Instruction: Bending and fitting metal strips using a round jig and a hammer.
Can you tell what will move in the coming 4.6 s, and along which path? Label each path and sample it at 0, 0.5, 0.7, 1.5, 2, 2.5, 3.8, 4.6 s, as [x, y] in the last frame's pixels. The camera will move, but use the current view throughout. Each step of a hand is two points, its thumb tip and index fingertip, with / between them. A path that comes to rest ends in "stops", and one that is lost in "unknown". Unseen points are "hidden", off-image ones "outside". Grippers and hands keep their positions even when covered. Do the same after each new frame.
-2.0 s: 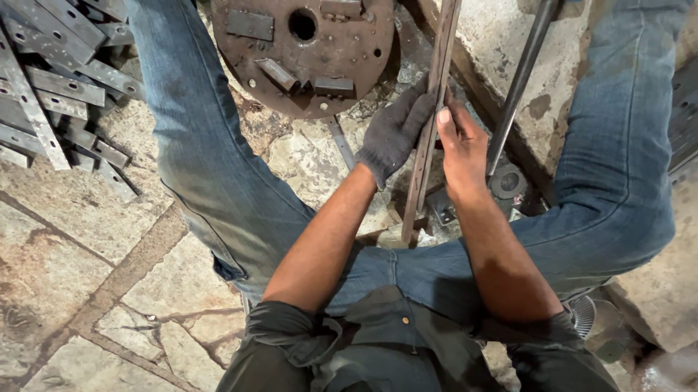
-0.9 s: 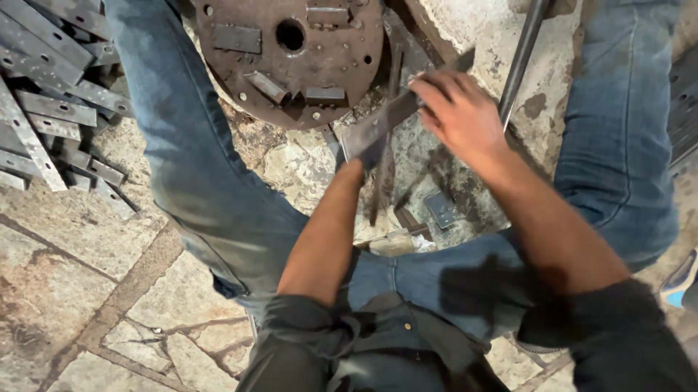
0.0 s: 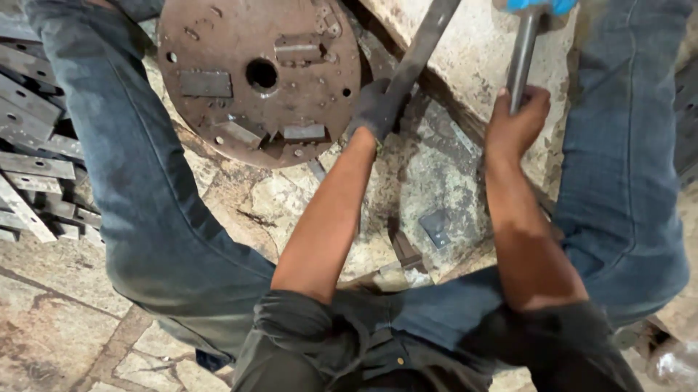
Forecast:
flat grey steel strip with holes: [420, 49] [427, 42] [426, 48] [411, 76] [417, 51] [436, 4] [405, 103] [426, 129]
blue-headed hammer with steel handle: [520, 65] [487, 58] [491, 52] [475, 45] [477, 63] [460, 56] [500, 68] [490, 82]
left hand: [410, 77]/[403, 98] [425, 52]/[415, 75] [415, 73]/[402, 91] [388, 133]/[385, 164] [402, 88]/[390, 117] [416, 48]/[402, 78] [400, 175]/[398, 184] [366, 141]/[345, 139]
right hand: [503, 93]/[522, 93] [472, 89]/[479, 87] [479, 84]/[484, 90] [464, 74]/[480, 90] [461, 82]/[476, 93] [451, 81]/[469, 97] [477, 84]/[500, 71] [428, 141]/[410, 123]

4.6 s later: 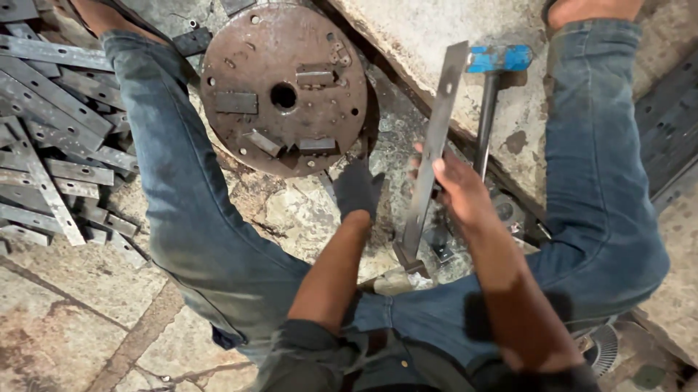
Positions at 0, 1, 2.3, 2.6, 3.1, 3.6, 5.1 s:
flat grey steel strip with holes: [434, 150] [418, 153] [422, 155] [424, 158] [421, 154] [423, 149] [423, 101]
long rusty square bar: [365, 158] [410, 138] [415, 159] [417, 163] [415, 153] [416, 149] [387, 142]
left hand: [379, 172]/[361, 170] [412, 143]/[408, 134] [410, 138]/[412, 131] [411, 138]/[413, 131] [410, 137]/[410, 132] [412, 139]/[412, 130] [409, 138]/[404, 147]
right hand: [436, 158]/[420, 148] [418, 170]/[417, 155] [422, 167]/[420, 154] [423, 168]/[420, 157] [421, 166]/[419, 154] [420, 167]/[418, 155] [472, 146]/[498, 141]

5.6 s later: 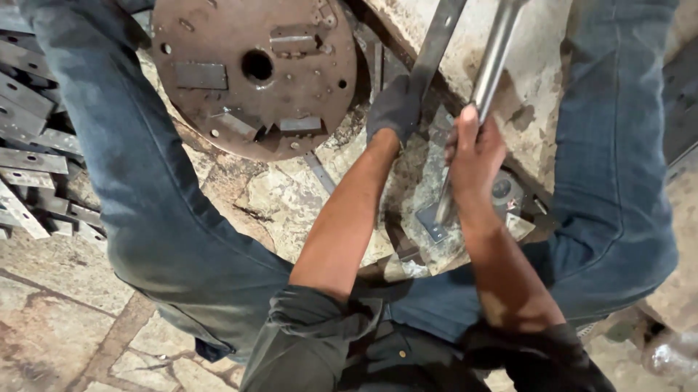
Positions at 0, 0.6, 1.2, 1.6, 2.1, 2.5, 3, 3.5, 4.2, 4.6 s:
flat grey steel strip with holes: [436, 38] [437, 48] [424, 57] [422, 62] [431, 87] [434, 108] [440, 139] [439, 137] [442, 122] [431, 122]
long rusty square bar: [376, 96] [376, 96] [376, 96] [376, 96] [376, 96] [376, 96] [371, 119] [372, 114] [402, 98] [414, 98]
blue-headed hammer with steel handle: [486, 82] [545, 66] [503, 60] [508, 56] [512, 78] stops
left hand: [421, 75]/[412, 87] [413, 95]/[403, 107] [402, 124]/[397, 140] [400, 137]/[396, 154] [430, 171]/[420, 177] [381, 129]/[365, 129] [384, 142]/[369, 141] [390, 145]/[366, 140] [410, 147]/[405, 138] [425, 152]/[413, 113]
right hand: [467, 113]/[457, 128] [501, 95]/[497, 96] [482, 90]/[495, 83] [484, 84]/[501, 96] [418, 99]/[456, 78] [433, 103]/[435, 115] [445, 151]/[433, 140] [448, 154]/[431, 138] [445, 143]/[442, 126] [436, 140]/[427, 127]

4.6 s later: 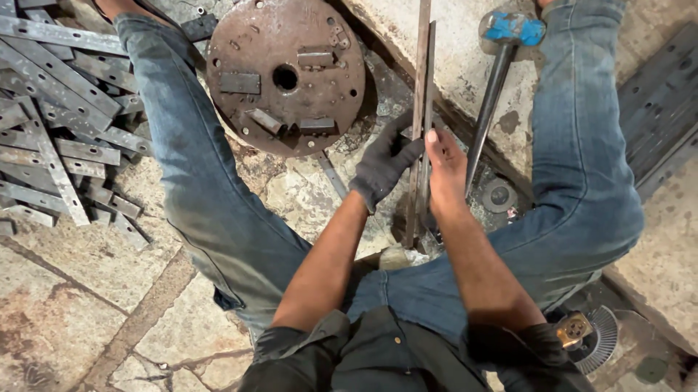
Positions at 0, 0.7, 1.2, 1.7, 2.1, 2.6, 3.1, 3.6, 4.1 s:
long rusty square bar: [417, 122] [420, 127] [418, 130] [420, 143] [419, 145] [420, 142] [418, 140] [420, 136] [408, 133]
left hand: [422, 143]/[413, 117] [413, 135]/[412, 115] [412, 133]/[413, 114] [418, 134]/[418, 116] [418, 135]/[417, 120] [419, 133]/[418, 121] [415, 136]/[417, 125] [416, 138]/[414, 138] [410, 138]/[407, 128]

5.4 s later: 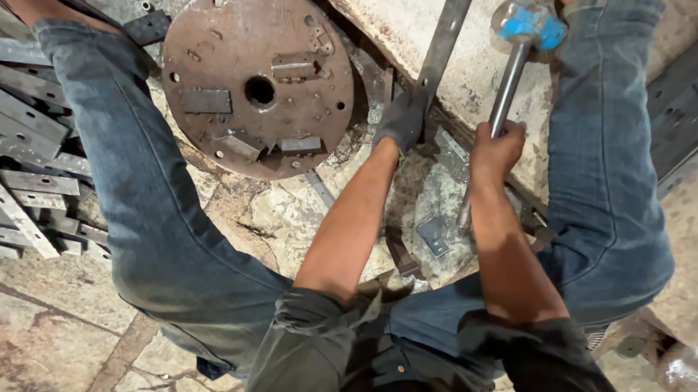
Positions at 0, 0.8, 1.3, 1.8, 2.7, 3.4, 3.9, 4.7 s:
flat grey steel strip with holes: [438, 52] [437, 56] [428, 65] [424, 65] [441, 22] [441, 7] [421, 78] [413, 108]
blue-headed hammer with steel handle: [504, 98] [487, 76] [475, 67] [478, 57] [463, 83] [501, 37] [500, 47] [482, 81]
left hand: [422, 91]/[417, 95] [422, 95]/[415, 104] [409, 124]/[399, 133] [404, 129]/[399, 148] [428, 71]/[410, 90] [420, 80]/[408, 100] [402, 143]/[393, 158] [408, 185]/[397, 193]
right hand: [484, 124]/[499, 125] [475, 100]/[463, 118] [464, 89]/[455, 110] [473, 75]/[459, 100] [460, 105]/[450, 128] [487, 77]/[470, 97] [488, 85]/[468, 106] [458, 96]/[489, 76]

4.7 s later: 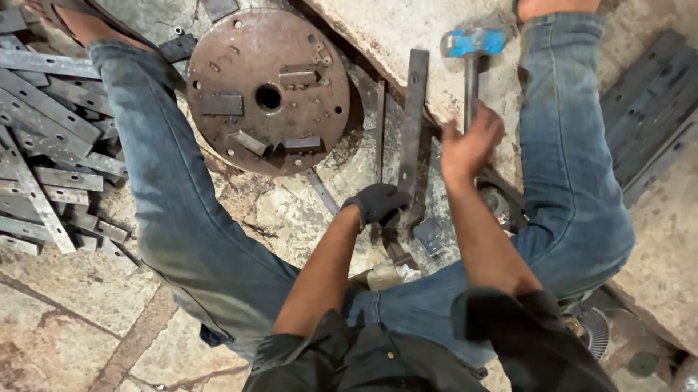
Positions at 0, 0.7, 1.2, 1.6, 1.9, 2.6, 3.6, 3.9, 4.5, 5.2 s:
flat grey steel strip with holes: [412, 131] [432, 134] [428, 132] [411, 143] [408, 141] [410, 139] stops
long rusty square bar: [378, 161] [385, 160] [383, 150] [398, 136] [401, 134] [405, 140] [404, 143] [402, 143] [395, 141] [396, 143]
left hand: [408, 198]/[398, 207] [392, 160]/[377, 163] [389, 159]/[380, 154] [399, 150]/[397, 138] [402, 151]/[397, 136] [399, 145]/[398, 136] [401, 144]/[399, 123] [400, 145]/[396, 125] [389, 140]/[390, 123] [393, 141]/[392, 123]
right hand: [450, 119]/[475, 102] [437, 139]/[423, 133] [426, 157]/[422, 143] [411, 157]/[410, 145] [406, 158]/[405, 146] [414, 153]/[406, 147] [411, 151]/[406, 142] [406, 158]/[406, 150] [414, 149]/[415, 147] [405, 151]/[411, 144]

